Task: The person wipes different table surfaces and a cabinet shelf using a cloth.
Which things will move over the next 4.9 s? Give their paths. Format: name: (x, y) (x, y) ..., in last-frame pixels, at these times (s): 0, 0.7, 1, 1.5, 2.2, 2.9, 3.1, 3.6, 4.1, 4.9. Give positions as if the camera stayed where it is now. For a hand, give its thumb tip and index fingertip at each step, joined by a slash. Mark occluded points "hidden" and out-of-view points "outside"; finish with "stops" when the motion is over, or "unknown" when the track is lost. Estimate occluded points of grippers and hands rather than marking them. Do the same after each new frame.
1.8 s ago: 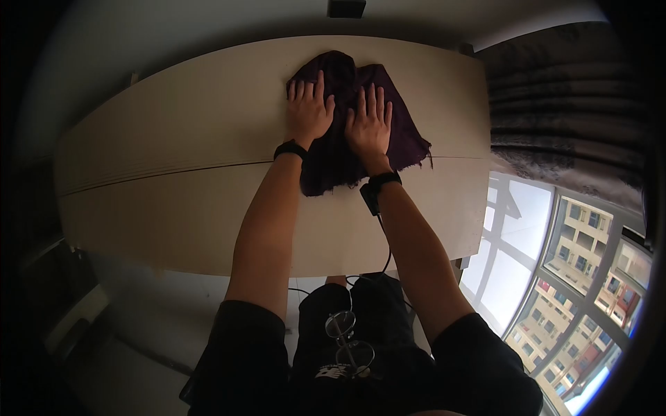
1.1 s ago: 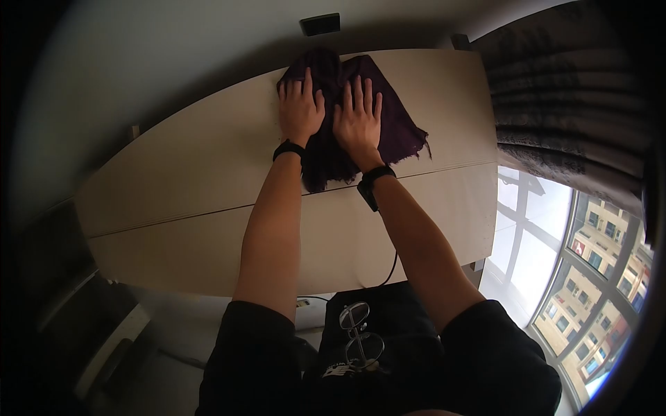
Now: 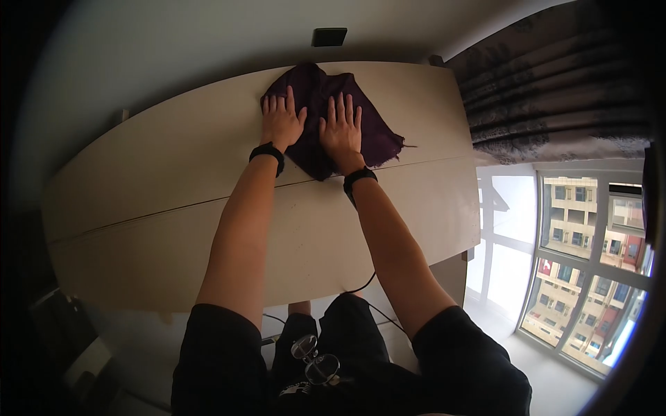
purple cloth: (325, 123) (301, 185) (318, 237) (317, 265) (289, 206) (270, 144) (270, 143) (266, 169) (283, 321) outside
left hand: (304, 110)/(287, 88) (280, 193)/(268, 169) (294, 246)/(284, 224) (287, 263)/(268, 243) (259, 173)/(243, 147) (258, 105)/(249, 78) (258, 105)/(249, 78) (254, 129)/(247, 102) (255, 313)/(265, 297) outside
right hand: (322, 119)/(333, 97) (290, 182)/(294, 158) (305, 239)/(307, 215) (319, 276)/(320, 256) (286, 205)/(292, 180) (272, 140)/(284, 120) (271, 140)/(281, 120) (272, 169)/(278, 149) (301, 316)/(305, 316) unknown

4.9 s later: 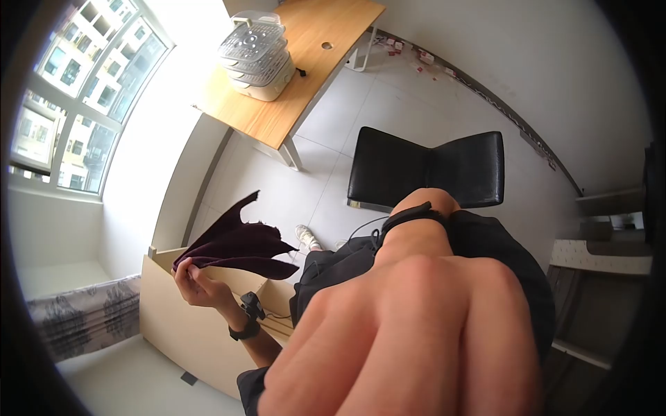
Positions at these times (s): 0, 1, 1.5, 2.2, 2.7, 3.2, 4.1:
purple cloth: (239, 246) (195, 171) (83, 80) (163, 14) (121, 40) (113, 87) (202, 56)
left hand: (187, 266)/(187, 259) (149, 170)/(150, 168) unknown
right hand: (401, 400)/outside (297, 60)/outside unknown

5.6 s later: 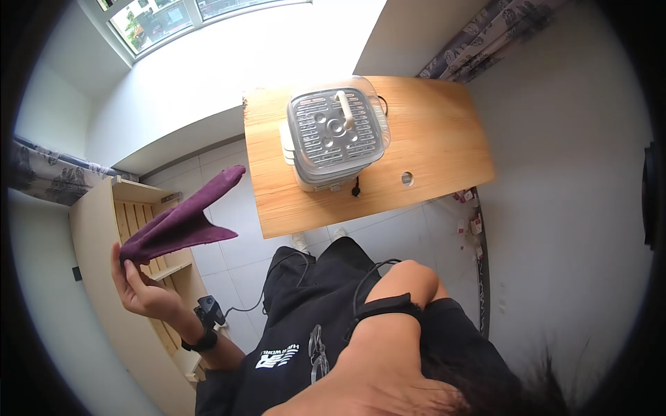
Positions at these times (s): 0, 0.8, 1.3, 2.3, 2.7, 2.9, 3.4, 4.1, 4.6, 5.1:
purple cloth: (185, 222) (375, 199) (461, 203) (476, 205) (481, 202) (464, 191) (418, 181) (411, 195) (397, 205) (434, 193)
left hand: (123, 266)/(114, 244) (348, 247)/(343, 214) (463, 223)/(480, 197) (484, 234)/(502, 210) (473, 245)/(472, 218) (454, 228)/(451, 203) (405, 195)/(402, 178) (408, 204)/(403, 189) (390, 213)/(382, 199) (428, 204)/(428, 189)
right hand: outside (471, 138)/(464, 132) (456, 210)/(456, 200) (480, 193)/(481, 191) (494, 199)/(495, 194) (478, 193)/(479, 187) (422, 182)/(429, 169) (418, 188)/(423, 176) (405, 201)/(411, 187) (444, 185)/(450, 175)

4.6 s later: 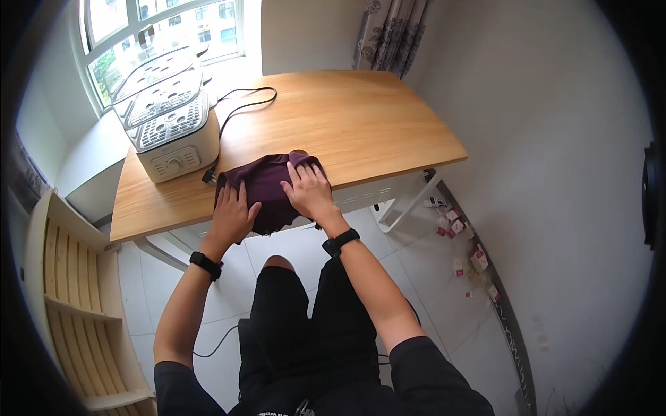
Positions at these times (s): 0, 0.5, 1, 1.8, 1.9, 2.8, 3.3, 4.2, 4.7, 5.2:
purple cloth: (271, 191) (351, 173) (404, 162) (435, 149) (436, 148) (326, 181) (313, 183) (314, 182) (315, 181) (308, 176)
left hand: (259, 205)/(242, 181) (340, 190)/(330, 164) (404, 175)/(401, 154) (433, 163)/(433, 149) (432, 164)/(432, 150) (299, 183)/(297, 163) unknown
right hand: (284, 183)/(294, 162) (366, 159)/(376, 145) (413, 145)/(419, 136) (443, 141)/(450, 134) (442, 142)/(449, 136) (306, 162)/(318, 145) (299, 162)/(310, 146) (301, 161)/(311, 146) (315, 153)/(314, 144) (331, 144)/(335, 131)

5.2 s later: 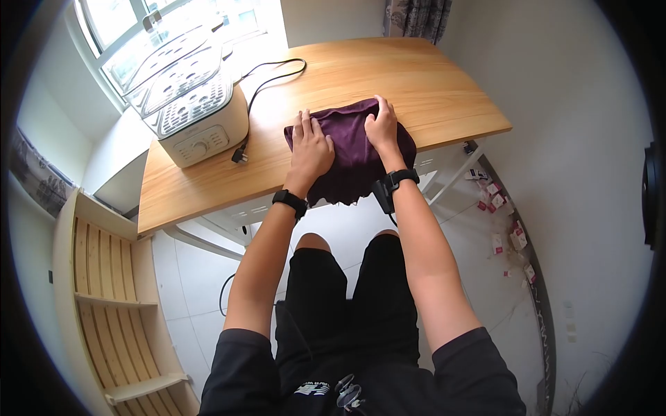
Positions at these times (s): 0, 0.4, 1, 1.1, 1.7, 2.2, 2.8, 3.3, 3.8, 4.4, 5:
purple cloth: (350, 149) (347, 147) (349, 147) (350, 150) (356, 155) (359, 157) (376, 161) (438, 140) (476, 131) (485, 133) (462, 128)
left hand: (328, 136)/(316, 122) (331, 137)/(316, 122) (337, 139)/(329, 121) (338, 146)/(331, 126) (357, 169)/(337, 130) (348, 177)/(343, 131) (354, 179)/(363, 145) (421, 149)/(430, 121) (469, 133)/(478, 115) (483, 130)/(490, 113) (447, 138)/(461, 119)
right hand: (372, 113)/(376, 99) (348, 124)/(354, 115) (343, 128)/(347, 111) (342, 134)/(345, 118) (351, 135)/(353, 115) (352, 138)/(356, 120) (375, 144)/(379, 128) (448, 117)/(446, 113) (484, 112)/(480, 106) (495, 111)/(492, 105) (479, 128)/(477, 118)

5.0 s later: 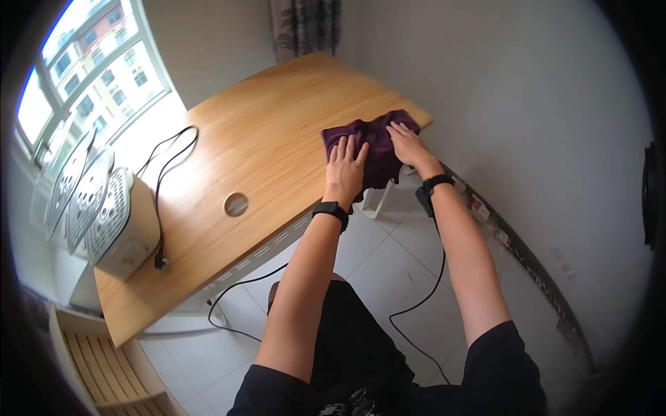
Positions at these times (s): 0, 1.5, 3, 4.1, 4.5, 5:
purple cloth: (371, 149) (168, 297) (219, 258) (198, 314) (184, 324) (172, 336)
white tiered electric food steamer: (104, 212) (104, 212) (101, 211) (102, 190) (112, 186) (116, 168)
left hand: (355, 168)/(366, 142) (159, 317)/(143, 294) (119, 262)/(100, 246) (119, 247)/(97, 223) (118, 236)/(96, 214) (117, 227)/(95, 210)
right hand: (392, 139)/(388, 127) (182, 303)/(152, 293) (245, 255)/(220, 232) (224, 313)/(200, 302) (205, 324)/(184, 314) (190, 336)/(173, 327)

